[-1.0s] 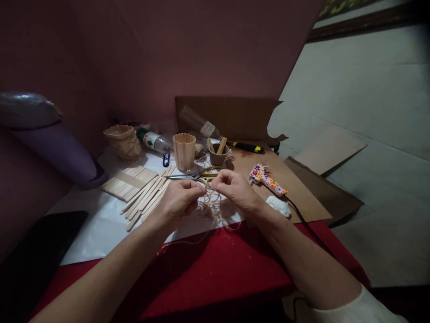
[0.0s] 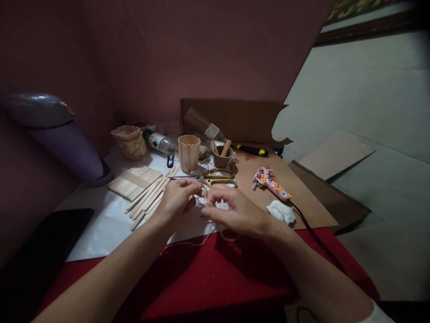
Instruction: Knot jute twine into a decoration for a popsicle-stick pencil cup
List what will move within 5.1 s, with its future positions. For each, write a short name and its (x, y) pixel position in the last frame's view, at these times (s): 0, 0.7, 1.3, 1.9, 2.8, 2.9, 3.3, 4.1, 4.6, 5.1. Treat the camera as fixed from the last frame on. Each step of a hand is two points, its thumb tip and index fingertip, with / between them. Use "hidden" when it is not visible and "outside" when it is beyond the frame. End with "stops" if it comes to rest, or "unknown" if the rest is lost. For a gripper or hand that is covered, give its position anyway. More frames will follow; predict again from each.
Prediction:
jute twine strands: (205, 191) (212, 181) (212, 171) (210, 181) (214, 190) (216, 190) (217, 190) (210, 181) (212, 185) (211, 188)
left hand: (205, 185)/(199, 189) (210, 187)/(203, 190) (196, 172)/(183, 179) (212, 182)/(204, 188) (206, 197)/(215, 192) (206, 198)/(215, 194) (205, 198)/(215, 193) (211, 181)/(207, 188) (214, 185)/(207, 192) (213, 185)/(208, 192)
right hand: (204, 209)/(213, 214) (220, 176)/(220, 173) (258, 170)/(251, 164) (216, 175)/(207, 170) (226, 204)/(217, 200) (228, 207)/(220, 204) (234, 204)/(227, 203) (215, 180)/(207, 184) (213, 182)/(215, 195) (214, 191)/(216, 192)

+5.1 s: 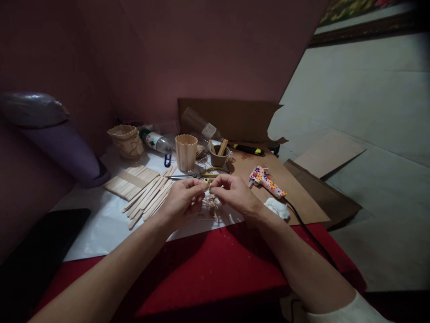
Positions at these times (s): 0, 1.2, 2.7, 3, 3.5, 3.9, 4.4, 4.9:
jute twine strands: (208, 187) (210, 183) (223, 181) (236, 176) (209, 186) stops
left hand: (211, 184)/(205, 190) (210, 180)/(206, 189) (216, 200)/(211, 203) (231, 213)/(212, 225) (215, 186)/(213, 182) (211, 181)/(209, 191) (207, 181)/(202, 188) (207, 180)/(208, 181)
right hand: (211, 190)/(213, 191) (212, 173)/(205, 183) (227, 165)/(230, 175) (258, 144)/(255, 156) (205, 184)/(210, 196) (204, 187)/(210, 199) (204, 189)/(210, 198) (208, 185)/(211, 194)

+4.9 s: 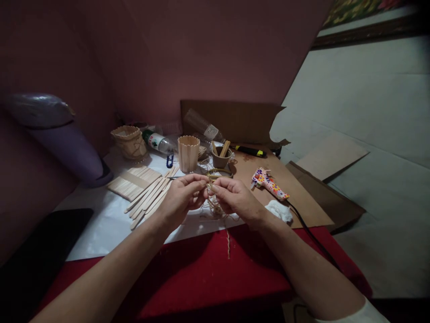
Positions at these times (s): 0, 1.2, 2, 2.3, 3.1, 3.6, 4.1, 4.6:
jute twine strands: (210, 187) (211, 189) (204, 184) (205, 180) (208, 187) (215, 172) (209, 185) (210, 189)
left hand: (210, 182)/(210, 182) (214, 188)/(209, 192) (196, 176)/(195, 180) (185, 173)/(180, 178) (214, 182)/(208, 187) (195, 172)/(188, 177) (211, 179)/(205, 187) (215, 188)/(210, 191)
right hand: (210, 186)/(214, 195) (216, 188)/(215, 196) (206, 200)/(207, 204) (230, 185)/(234, 192) (209, 193)/(206, 187) (266, 167)/(262, 166) (212, 175)/(205, 177) (205, 189)/(214, 200)

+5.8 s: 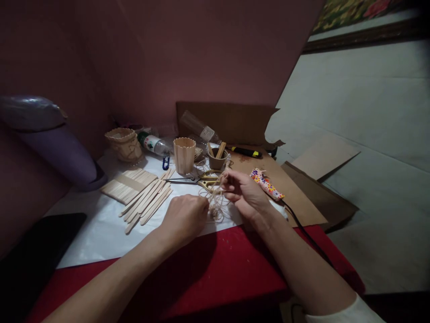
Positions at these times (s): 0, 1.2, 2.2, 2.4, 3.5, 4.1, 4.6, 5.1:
jute twine strands: (217, 189) (226, 182) (207, 188) (207, 189) (206, 191) (206, 190) (197, 188) (204, 183)
left hand: (205, 207)/(203, 213) (226, 225)/(216, 229) (211, 187)/(211, 188) (211, 187)/(212, 187) (210, 192)/(203, 196) (208, 192)/(202, 197) (190, 178)/(186, 183) (203, 183)/(195, 189)
right hand: (225, 170)/(227, 177) (229, 164)/(231, 173) (207, 183)/(212, 196) (208, 184)/(210, 196) (211, 192)/(210, 198) (213, 188)/(216, 195) (209, 210)/(210, 215) (220, 179)/(215, 174)

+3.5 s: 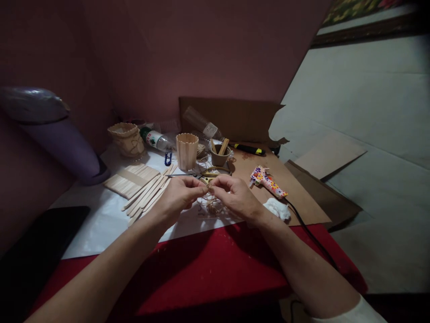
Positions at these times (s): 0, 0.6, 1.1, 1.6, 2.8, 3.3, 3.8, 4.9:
jute twine strands: (208, 188) (208, 186) (200, 184) (207, 179) (212, 186) stops
left hand: (212, 188)/(206, 192) (210, 188)/(204, 193) (192, 174)/(188, 178) (206, 179)/(197, 185) (216, 187)/(209, 192) (214, 182)/(207, 192) (213, 181)/(210, 186) (208, 182)/(210, 183)
right hand: (213, 188)/(212, 194) (215, 184)/(219, 191) (211, 206)/(212, 211) (222, 175)/(217, 171) (212, 180)/(216, 186) (213, 180)/(215, 186) (209, 188)/(215, 193) (210, 188)/(217, 192)

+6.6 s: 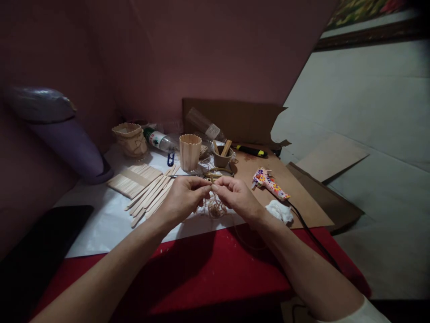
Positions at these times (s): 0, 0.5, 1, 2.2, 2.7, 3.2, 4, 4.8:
left hand: (215, 187)/(216, 190) (215, 188)/(212, 190) (209, 185)/(204, 191) (213, 182)/(208, 185) (205, 180)/(199, 185) (216, 185)/(210, 193) (211, 189)/(213, 190) (209, 189)/(209, 195)
right hand: (211, 185)/(217, 193) (212, 186)/(215, 195) (216, 188)/(219, 194) (204, 190)/(205, 181) (235, 165)/(232, 162) (210, 182)/(215, 198) (214, 195)/(216, 200) (213, 185)/(220, 195)

